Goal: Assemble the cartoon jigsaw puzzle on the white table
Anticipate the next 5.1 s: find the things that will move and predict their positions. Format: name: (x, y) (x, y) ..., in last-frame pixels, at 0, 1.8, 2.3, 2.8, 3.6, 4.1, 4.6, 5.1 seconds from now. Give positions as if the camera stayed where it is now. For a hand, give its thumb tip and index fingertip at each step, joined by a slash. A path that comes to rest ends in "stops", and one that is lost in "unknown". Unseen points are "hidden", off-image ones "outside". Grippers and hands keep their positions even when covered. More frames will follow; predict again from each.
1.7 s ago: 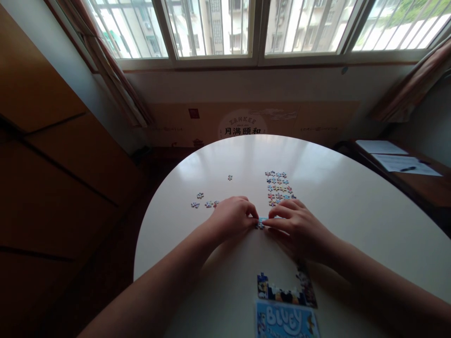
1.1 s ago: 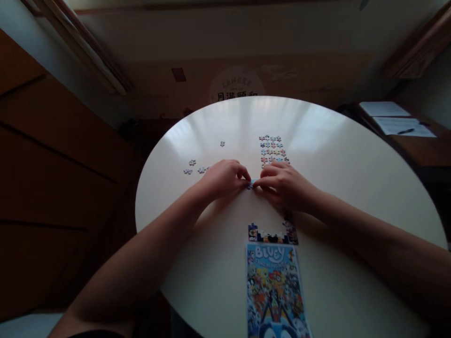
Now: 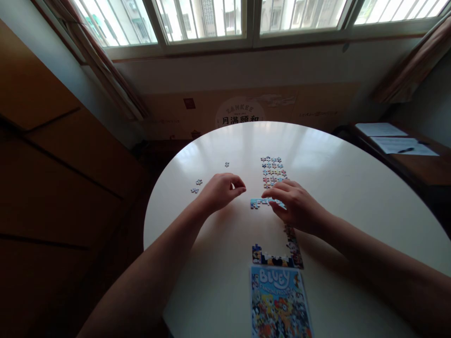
blue and white edge puzzle piece: (208, 190) (208, 190) (207, 192) (205, 192) (261, 207) (262, 203) (258, 208) (252, 209)
left hand: (245, 190)/(245, 192) (205, 177)/(205, 176) (203, 196)/(206, 192) (200, 196)/(203, 193) (263, 207)/(265, 205) (267, 204)/(263, 199) (247, 201)/(254, 203) (247, 205)/(255, 208)

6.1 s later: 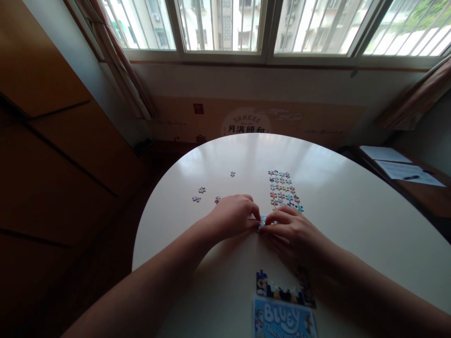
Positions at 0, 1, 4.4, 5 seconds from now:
pale multicolored edge puzzle piece: (233, 174) (233, 174) (233, 177) (238, 193)
left hand: (258, 224)/(261, 225) (256, 220)/(250, 221) (234, 184)/(237, 182) (243, 208)/(245, 213)
right hand: (267, 235)/(260, 236) (306, 205)/(296, 203) unknown

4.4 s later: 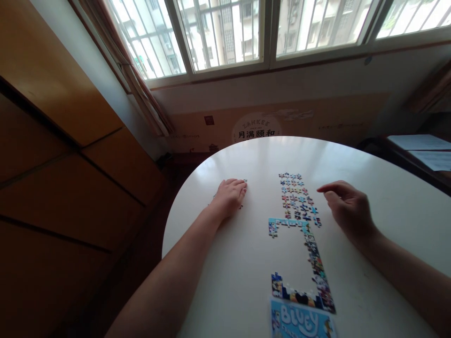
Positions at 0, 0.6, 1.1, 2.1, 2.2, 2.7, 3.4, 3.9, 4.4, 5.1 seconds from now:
pale multicolored edge puzzle piece: (245, 182) (250, 197) (256, 212) (267, 211) (273, 211) (282, 220) (281, 224) (279, 233) (273, 237) (273, 235)
left hand: (246, 189)/(248, 186) (255, 211)/(258, 216) (255, 216)/(261, 215) (267, 214)/(271, 212) (273, 213)/(274, 211) (280, 217)/(285, 212) (283, 225)/(288, 218) (266, 220)/(273, 221) (268, 228)/(275, 232) (267, 230)/(274, 233)

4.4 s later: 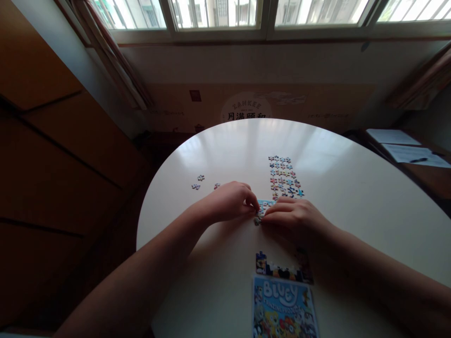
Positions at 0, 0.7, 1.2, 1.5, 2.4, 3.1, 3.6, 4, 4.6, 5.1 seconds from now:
left hand: (253, 211)/(260, 214) (252, 212)/(259, 215) (257, 216)/(259, 215) (257, 209)/(254, 209) (257, 222)/(247, 214) (159, 129)/(181, 148) (201, 182)/(200, 177) (199, 185)/(201, 180) (200, 186)/(202, 183) (199, 186)/(204, 180)
right hand: (269, 223)/(262, 225) (265, 222)/(261, 221) (271, 221)/(266, 221) (290, 207)/(287, 210) (306, 177)/(302, 181) (302, 179)/(318, 192) (303, 179)/(322, 192) stops

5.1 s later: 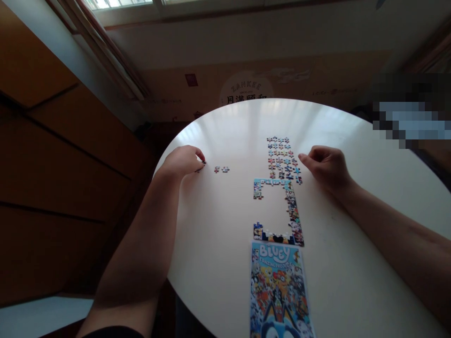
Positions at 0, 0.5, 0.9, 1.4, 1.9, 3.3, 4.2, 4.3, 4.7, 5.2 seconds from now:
dark multicolored edge puzzle piece: (204, 162) (206, 162) (239, 158) (266, 178) (264, 181) (254, 200) (258, 203) stops
left hand: (199, 170)/(204, 165) (203, 170)/(205, 164) (237, 159)/(237, 156) (264, 180)/(267, 174) (260, 180)/(265, 176) (256, 196)/(247, 194) (260, 195)/(243, 193) (262, 196)/(244, 193) (262, 199)/(245, 194) (259, 180)/(241, 187)
right hand: (299, 157)/(316, 168) (298, 157)/(316, 168) (287, 175)/(296, 182) (275, 188)/(273, 190) (274, 190)/(269, 190) (263, 205)/(260, 207) (296, 158)/(293, 166) (297, 154)/(294, 165) stops

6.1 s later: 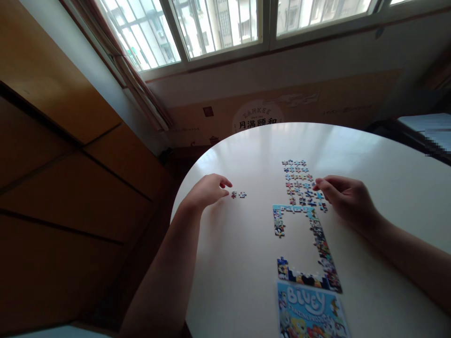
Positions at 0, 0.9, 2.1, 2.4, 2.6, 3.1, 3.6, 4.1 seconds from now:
reddish edge puzzle piece: (234, 194) (232, 195) (287, 219) (289, 230) (288, 237) (284, 237) stops
left hand: (229, 194)/(231, 189) (232, 200)/(229, 197) (289, 223)/(284, 218) (278, 217)/(274, 215) (278, 222)/(271, 221) (282, 227)/(270, 223) (281, 228)/(270, 223) (281, 234)/(269, 225)
right hand: (317, 182)/(317, 194) (321, 182)/(319, 193) (299, 225)/(291, 226) (299, 232)/(293, 235) (297, 238)/(293, 242) (293, 239)/(287, 244) (292, 238)/(288, 246) (294, 242)/(285, 245)

